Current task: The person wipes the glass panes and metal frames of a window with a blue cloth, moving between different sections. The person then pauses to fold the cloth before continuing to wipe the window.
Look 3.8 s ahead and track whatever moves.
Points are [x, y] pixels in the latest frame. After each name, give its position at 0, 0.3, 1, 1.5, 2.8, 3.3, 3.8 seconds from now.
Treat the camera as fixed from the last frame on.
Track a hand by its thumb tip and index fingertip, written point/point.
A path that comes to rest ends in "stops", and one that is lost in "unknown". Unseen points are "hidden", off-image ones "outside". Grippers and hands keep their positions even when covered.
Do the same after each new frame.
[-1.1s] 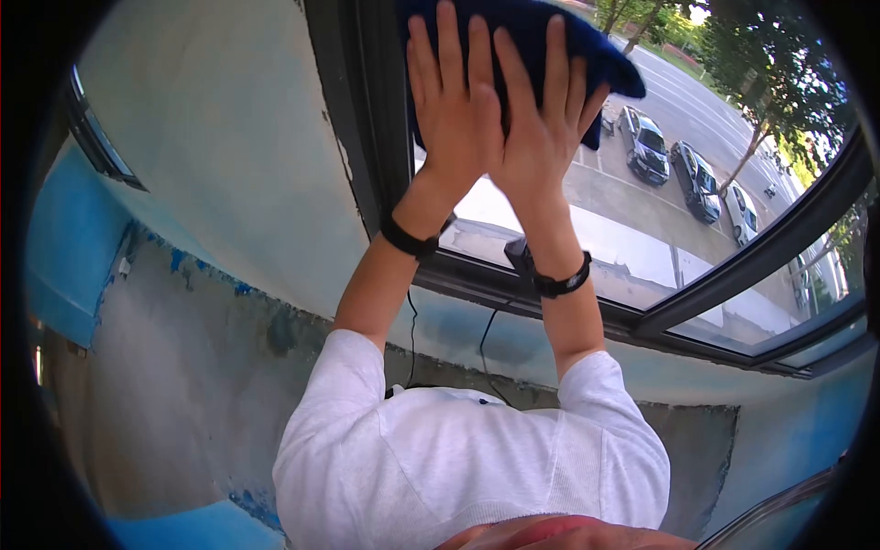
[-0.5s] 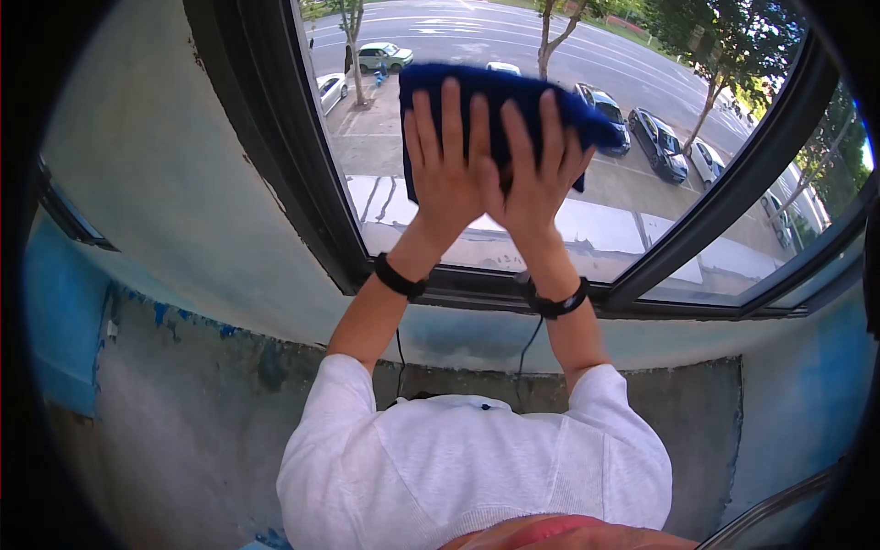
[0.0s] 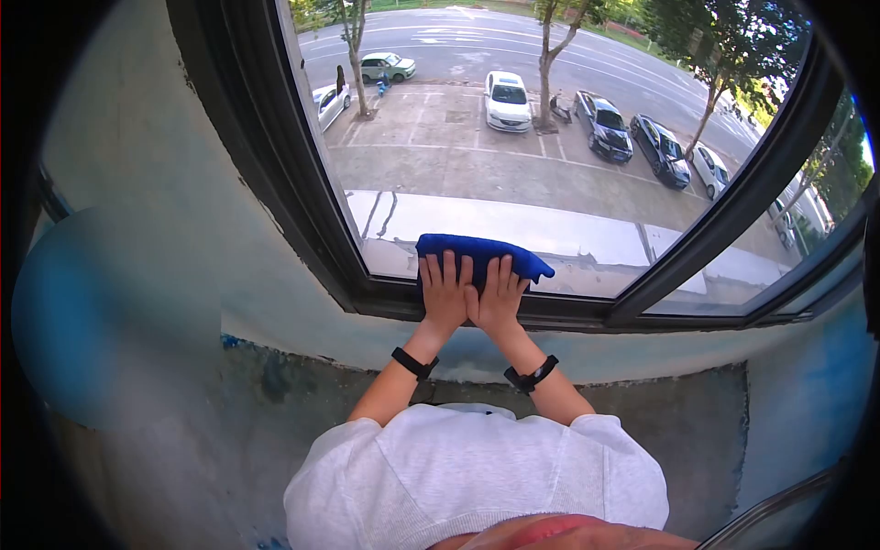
blue cloth: [477, 264] [506, 150] [404, 108] [676, 175] [543, 246] [480, 249] [549, 272]
left hand: [473, 276]/[467, 249] [516, 173]/[488, 126] [391, 131]/[371, 84] [692, 199]/[711, 168] [547, 264]/[565, 243] [493, 267]/[472, 236] [547, 287]/[573, 268]
right hand: [466, 283]/[492, 254] [496, 185]/[528, 135] [375, 146]/[391, 88] [698, 200]/[730, 174] [531, 271]/[579, 250] [469, 280]/[491, 249] [521, 290]/[580, 279]

